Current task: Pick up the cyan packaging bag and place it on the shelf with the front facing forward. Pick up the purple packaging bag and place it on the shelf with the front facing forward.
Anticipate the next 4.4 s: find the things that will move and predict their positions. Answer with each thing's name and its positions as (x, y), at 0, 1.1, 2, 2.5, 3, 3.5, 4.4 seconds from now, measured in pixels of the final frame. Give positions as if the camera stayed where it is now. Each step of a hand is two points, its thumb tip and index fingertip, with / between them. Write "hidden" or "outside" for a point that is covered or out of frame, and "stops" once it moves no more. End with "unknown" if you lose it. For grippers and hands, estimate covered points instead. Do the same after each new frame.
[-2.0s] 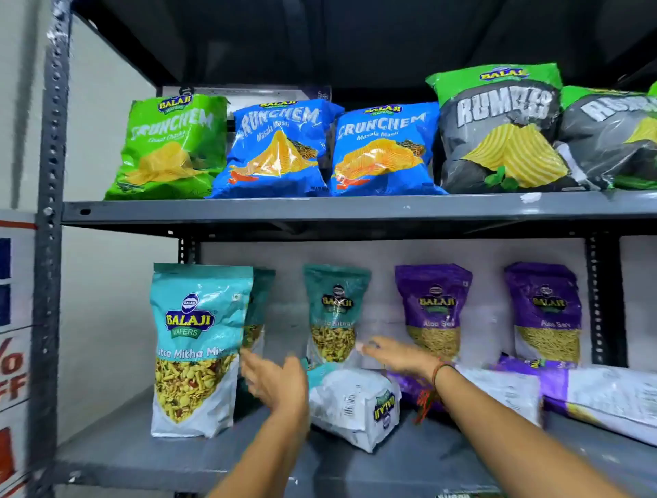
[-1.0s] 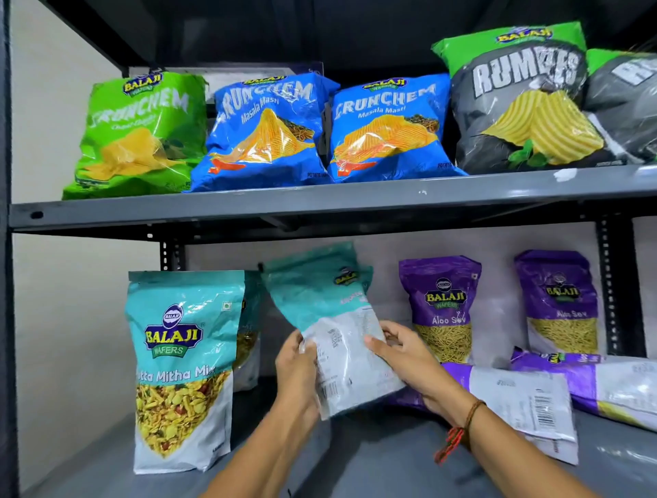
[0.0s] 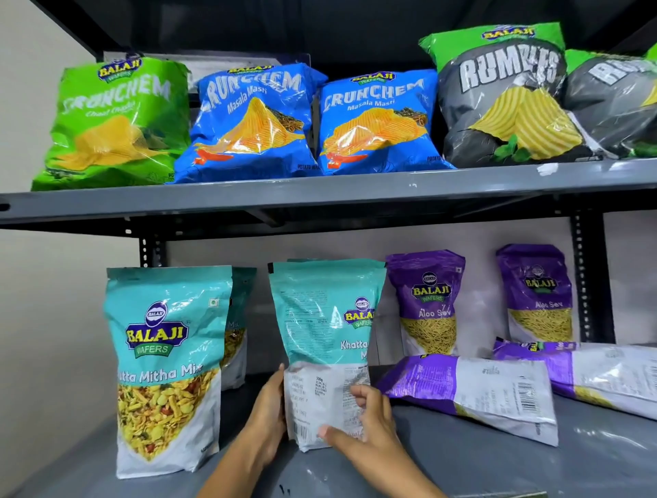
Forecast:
purple Aloo Sev pouch: (472, 392) (472, 392) (468, 395) (460, 316) (464, 339) (471, 345) (471, 331)
left hand: (286, 363)/(316, 374) (331, 397)/(298, 367) (495, 404)/(488, 394) (451, 349)/(458, 322) (455, 343)/(457, 345) (460, 375)/(470, 377) (560, 356)/(470, 309)
right hand: (318, 430)/(346, 389) (361, 393)/(355, 374) (474, 365)/(484, 374) (492, 329)/(493, 319) (501, 386)/(523, 358) (496, 381)/(485, 352) (521, 344)/(514, 325)

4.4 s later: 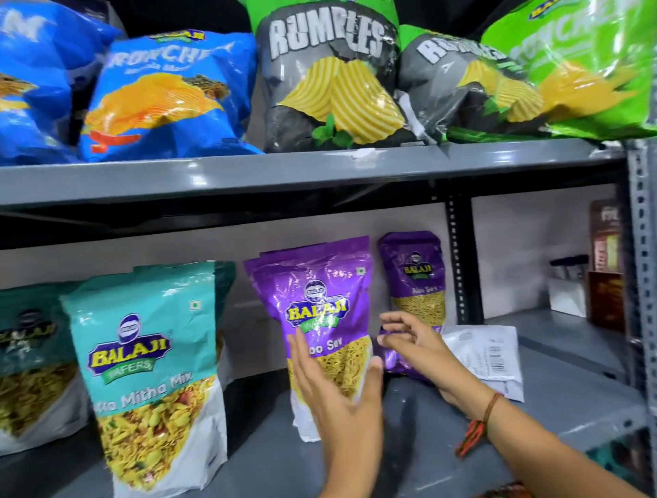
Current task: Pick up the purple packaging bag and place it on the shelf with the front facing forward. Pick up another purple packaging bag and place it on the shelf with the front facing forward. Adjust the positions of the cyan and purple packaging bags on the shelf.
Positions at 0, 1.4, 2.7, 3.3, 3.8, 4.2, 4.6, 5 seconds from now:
purple Aloo Sev pouch: (320, 337) (338, 339) (338, 339) (338, 339) (338, 339) (338, 339) (323, 339) (338, 341)
purple Aloo Sev pouch: (467, 359) (454, 296) (453, 313) (450, 311) (462, 312) (465, 306) stops
left hand: (384, 363)/(300, 319) (444, 329)/(442, 300) (479, 363)/(446, 336) (493, 374)/(449, 345) (514, 366)/(440, 329) (367, 348)/(267, 319) (340, 434)/(312, 395) (360, 434)/(323, 398)
right hand: (379, 342)/(377, 321) (485, 322)/(482, 296) (502, 344)/(492, 329) (500, 371)/(475, 335) (511, 341)/(493, 301) (411, 354)/(418, 298) (359, 420)/(355, 380) (379, 419)/(366, 378)

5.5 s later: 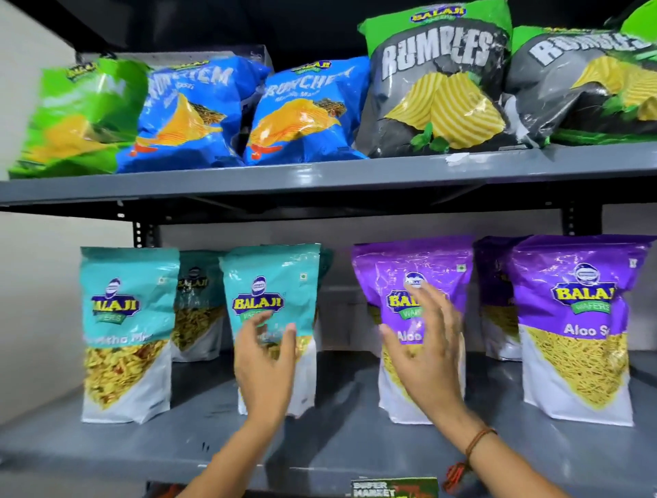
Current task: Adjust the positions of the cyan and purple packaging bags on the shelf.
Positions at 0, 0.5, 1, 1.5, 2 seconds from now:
cyan Balaji snack pouch: (128, 334) (128, 334) (128, 334) (128, 334) (148, 332)
left hand: (292, 325)/(275, 315) (255, 405)/(258, 367) (251, 406)/(249, 364) (69, 346)/(45, 331) (87, 409)/(113, 372)
right hand: (385, 324)/(408, 286) (272, 405)/(289, 366) (257, 404)/(301, 351) (130, 393)/(173, 341) (105, 412)/(156, 368)

